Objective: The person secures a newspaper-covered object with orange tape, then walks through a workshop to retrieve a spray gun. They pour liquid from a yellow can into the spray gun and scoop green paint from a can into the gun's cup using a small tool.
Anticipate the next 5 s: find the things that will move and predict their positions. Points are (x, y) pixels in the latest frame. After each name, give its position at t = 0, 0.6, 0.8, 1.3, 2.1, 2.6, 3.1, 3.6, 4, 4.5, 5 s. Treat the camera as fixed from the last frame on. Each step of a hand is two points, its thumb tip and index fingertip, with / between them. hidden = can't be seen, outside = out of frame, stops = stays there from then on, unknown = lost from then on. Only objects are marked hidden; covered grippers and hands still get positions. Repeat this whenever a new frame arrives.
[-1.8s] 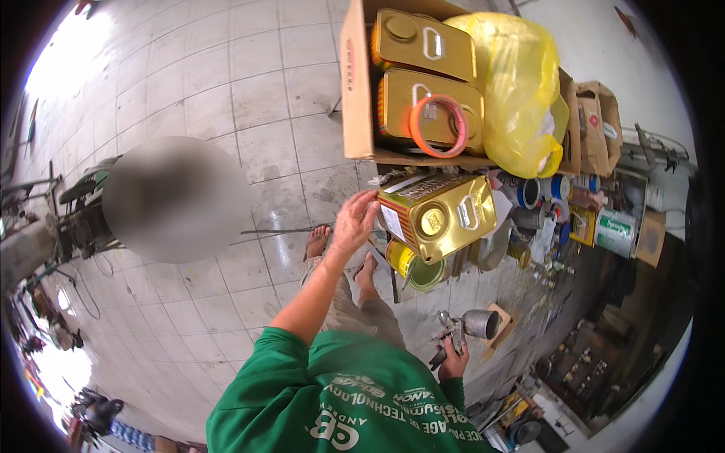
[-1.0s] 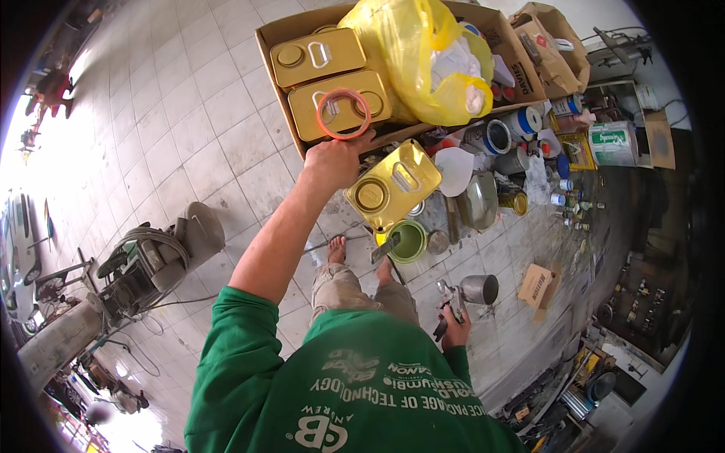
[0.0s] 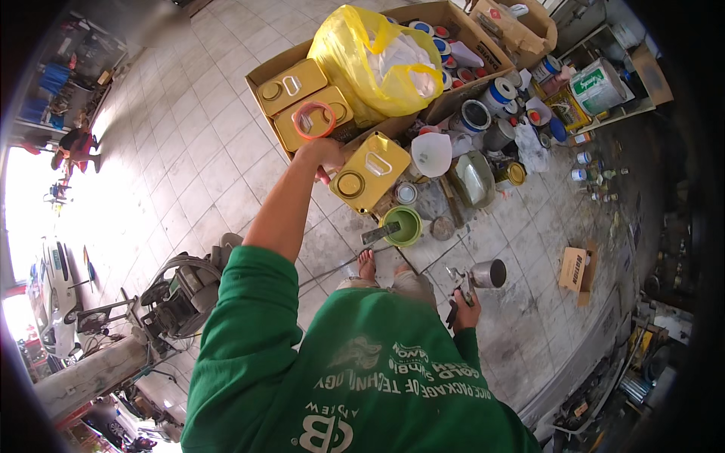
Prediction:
metal spray gun with cup: (473, 280) (478, 292) (476, 292) (482, 274) (458, 264) (474, 268) (472, 261) (469, 261) (450, 252) (413, 261) (410, 262)
open can of green paint: (401, 226) (401, 226) (401, 226) (401, 226) (401, 226) (401, 226) (401, 226) (399, 220) (417, 250) (423, 277) (424, 277)
metal paint-stirring spatula: (381, 233) (381, 233) (381, 233) (381, 233) (376, 214) (390, 224) (371, 229) (373, 227) (389, 239) (407, 234) (415, 229)
left hand: (337, 166)/(339, 158) (330, 157)/(328, 150) (321, 154)/(314, 150) (363, 198)/(361, 184) (378, 206)/(369, 215) (399, 218)/(390, 216) (377, 232)/(363, 232) (417, 230)/(378, 207) (423, 266)/(407, 218) (426, 301)/(422, 254) (428, 301)/(430, 253)
right hand: (457, 292)/(464, 282) (457, 304)/(468, 293) (458, 305)/(466, 295) (465, 292)/(473, 277) (466, 289)/(464, 272) (485, 289)/(482, 274) (476, 284)/(474, 269) (479, 281)/(475, 267) (465, 274)/(457, 258) (432, 276)/(421, 262) (427, 280)/(416, 267)

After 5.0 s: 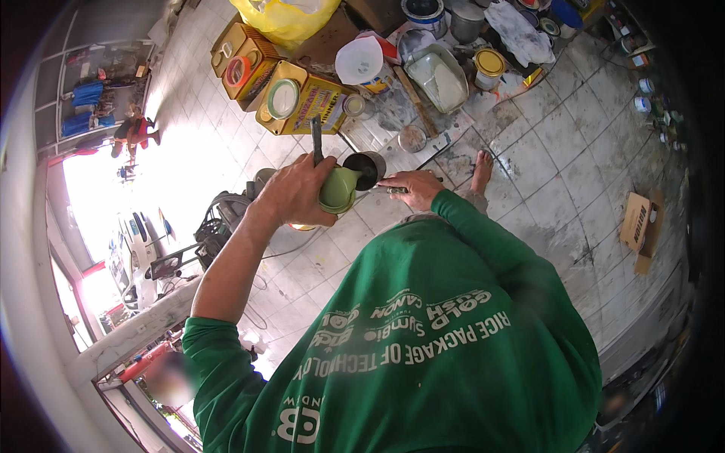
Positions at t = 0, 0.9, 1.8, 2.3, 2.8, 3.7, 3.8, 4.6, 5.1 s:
metal spray gun with cup: (369, 178) (369, 180) (375, 173) (435, 164) (449, 162) (408, 98) (409, 98) (415, 101) (415, 101)
open can of green paint: (335, 189) (331, 189) (331, 182) (348, 141) (356, 132) stops
metal paint-stirring spatula: (317, 140) (311, 142) (299, 158) (312, 141) (326, 143) stops
left hand: (329, 215)/(334, 163) (327, 215)/(331, 165) (332, 207)/(328, 152) (365, 155)/(329, 119) (376, 148)/(330, 123) (423, 172)/(420, 150) (422, 172)/(421, 150) (391, 191)/(383, 180) (472, 145)/(457, 119)
right hand: (392, 197)/(379, 183) (390, 201)/(377, 186) (397, 194)/(385, 178) (444, 193)/(443, 174) (461, 193)/(458, 172) (414, 129)/(413, 110) (415, 130)/(414, 111) (465, 112)/(470, 88) (487, 75)/(477, 59)

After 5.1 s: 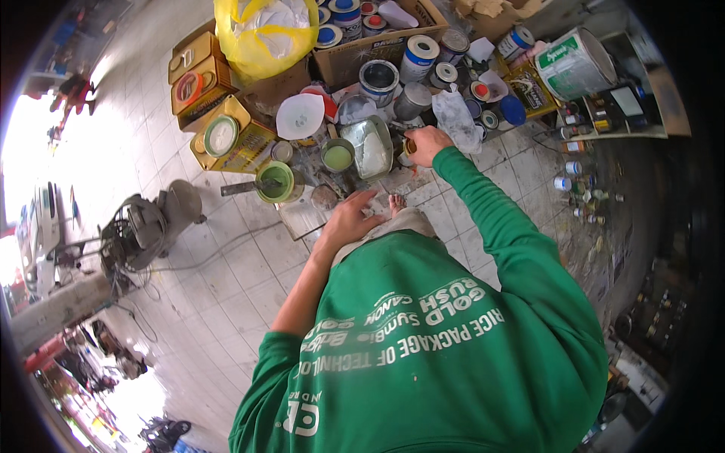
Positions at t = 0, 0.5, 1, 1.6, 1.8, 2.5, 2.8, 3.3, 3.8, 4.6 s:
metal paint-stirring spatula: (248, 187) (248, 187) (248, 187) (244, 188) (244, 203) (238, 218) (256, 219) (252, 244) (323, 189) (495, 97)
crumpled white rag: (457, 120) (457, 120) (457, 120) (457, 120) (457, 120) (457, 120) (457, 120) (457, 120) (450, 120) (466, 97)
left hand: (380, 216)/(372, 190) (431, 157)/(414, 133) (355, 201)/(349, 202) (234, 182)/(241, 191) (227, 207)/(234, 212) (226, 237)/(231, 234) (249, 240)/(252, 238) (242, 275)/(245, 271) (280, 267)/(302, 251) (478, 122)/(475, 114)
right hand: (413, 154)/(409, 137) (420, 153)/(420, 144) (416, 160)/(408, 134) (414, 171)/(395, 138) (371, 220)/(349, 185) (325, 229)/(298, 195) (329, 229)/(302, 197) (327, 229)/(298, 200) (457, 145)/(459, 108) (490, 89)/(469, 85)

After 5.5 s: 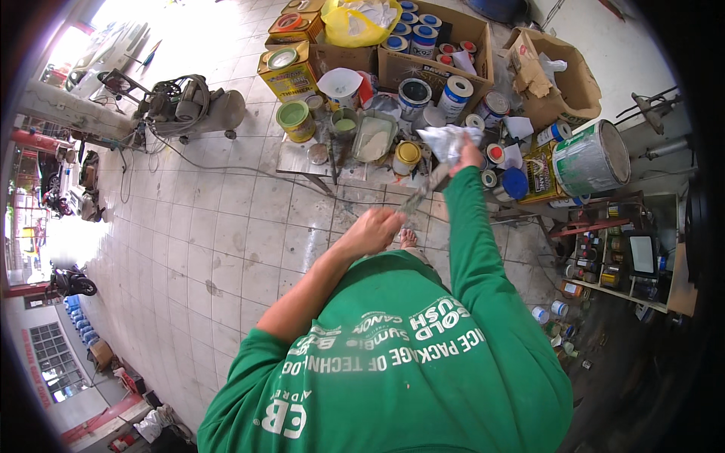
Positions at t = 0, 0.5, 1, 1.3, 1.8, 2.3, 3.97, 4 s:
metal paint-stirring spatula: (421, 193) (357, 206) (364, 189) (376, 185) (377, 178) (379, 172) (365, 165) (365, 160)
crumpled white rag: (450, 143) (483, 159) (453, 155) (459, 141) stops
left hand: (404, 212)/(394, 231) (330, 251)/(338, 256) (347, 217)/(345, 218) (361, 207)/(358, 200) (362, 193)/(360, 191) (361, 187)/(361, 188) (389, 198)/(377, 173) (393, 196)/(379, 171)
right hand: (466, 130)/(458, 131) (505, 141)/(496, 140) (466, 148)/(472, 147) (455, 152)/(470, 130) (406, 176)/(397, 143) (404, 175)/(400, 145) (415, 173)/(397, 151) (416, 173)/(397, 152)

